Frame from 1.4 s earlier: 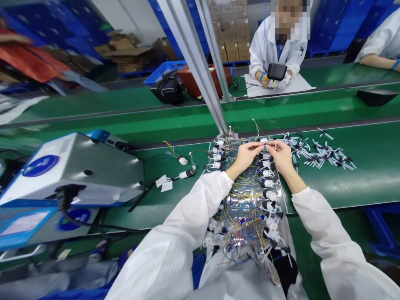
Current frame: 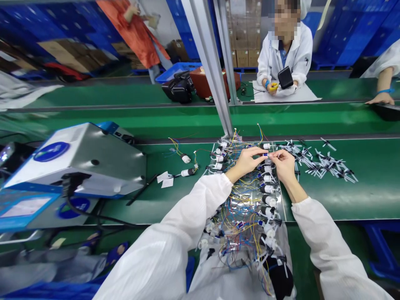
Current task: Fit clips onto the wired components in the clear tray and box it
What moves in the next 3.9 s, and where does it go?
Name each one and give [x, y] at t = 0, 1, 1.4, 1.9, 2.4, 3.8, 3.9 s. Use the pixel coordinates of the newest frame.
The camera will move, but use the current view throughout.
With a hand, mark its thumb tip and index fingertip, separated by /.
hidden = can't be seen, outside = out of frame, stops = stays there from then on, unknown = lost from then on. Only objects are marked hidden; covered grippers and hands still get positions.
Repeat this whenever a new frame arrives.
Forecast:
white and black wired component: [266, 147] [266, 147] [269, 145] [264, 128] [381, 98] [282, 140] [269, 151]
left hand: [268, 157]/[268, 153] [264, 162]/[262, 160] [258, 148]/[260, 144] [270, 155]/[259, 130] [251, 120]/[250, 126] [196, 111]/[196, 115] [197, 123]/[197, 124]
right hand: [270, 155]/[274, 156] [283, 149]/[285, 144] [277, 140]/[281, 139] [298, 102]/[320, 108] outside [301, 137]/[311, 139] [284, 145]/[293, 146]

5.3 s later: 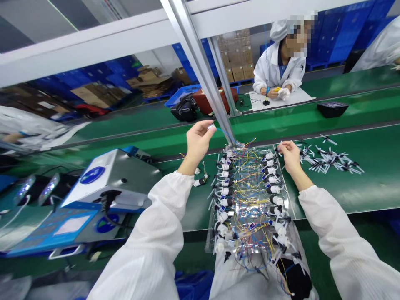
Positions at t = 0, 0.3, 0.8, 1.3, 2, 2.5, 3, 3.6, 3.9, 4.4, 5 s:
left hand: [215, 126]/[211, 122] [227, 121]/[222, 118] [262, 139]/[263, 133] [268, 151]/[268, 146] [268, 152]/[267, 149] [269, 154]/[268, 151] [268, 152]/[268, 149] [270, 155]/[268, 151] [272, 158]/[271, 154] [269, 154]/[266, 151] [269, 153]/[266, 151]
right hand: [279, 144]/[282, 144] [278, 145]/[280, 144] [276, 145]/[278, 144] [269, 151]/[268, 150] [268, 151]/[272, 149] [269, 151]/[276, 153] stops

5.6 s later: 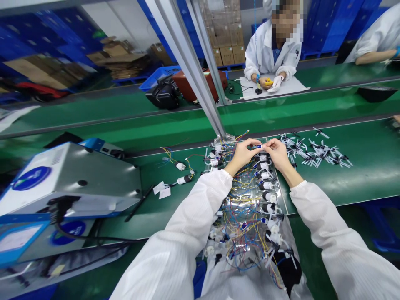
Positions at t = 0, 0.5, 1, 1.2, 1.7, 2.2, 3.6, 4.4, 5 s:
white and black wired component: [183, 179] [183, 179] [183, 179] [183, 179] [183, 179] [183, 179] [100, 146] [253, 108] hidden
left hand: [263, 148]/[260, 144] [263, 150]/[262, 146] [260, 146]/[258, 141] [259, 145]/[257, 141] [257, 144]/[257, 140] [257, 145]/[258, 141] [113, 145]/[123, 132] [256, 114]/[256, 99] unknown
right hand: [262, 147]/[267, 147] [263, 147]/[269, 149] [276, 135]/[274, 136] [273, 139]/[270, 140] [268, 142]/[267, 140] [268, 143]/[270, 142] [254, 141]/[253, 136] [327, 142]/[262, 133] unknown

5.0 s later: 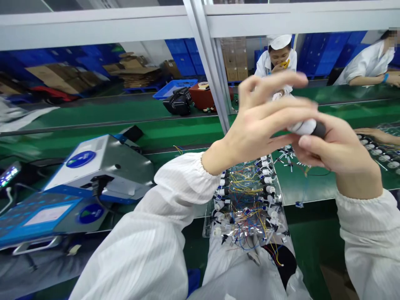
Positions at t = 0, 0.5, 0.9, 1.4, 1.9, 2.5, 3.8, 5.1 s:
white and black wired component: [308, 127] [335, 112] [269, 130] [264, 142] [264, 143] stops
left hand: [308, 142]/[322, 110] [239, 167]/[243, 170] [197, 145]/[194, 138] [236, 107]/[237, 102] [266, 143]/[265, 140] [264, 140]/[263, 138] [265, 142]/[264, 140] [265, 145]/[267, 143]
right hand: [308, 141]/[291, 129] [352, 82]/[332, 100] [273, 126]/[278, 125] [271, 140]/[273, 139] [268, 140]/[269, 139] [269, 139]/[268, 137] [266, 141]/[271, 141] [266, 142]/[273, 145]

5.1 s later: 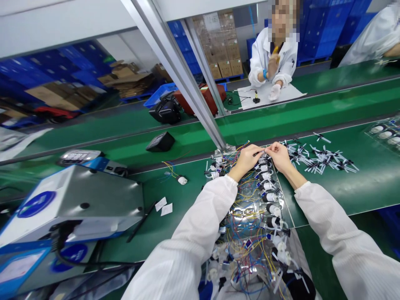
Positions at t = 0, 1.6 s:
left hand: [264, 153]/[266, 150] [254, 140]/[259, 142]
right hand: [264, 150]/[273, 152] [281, 138]/[280, 141]

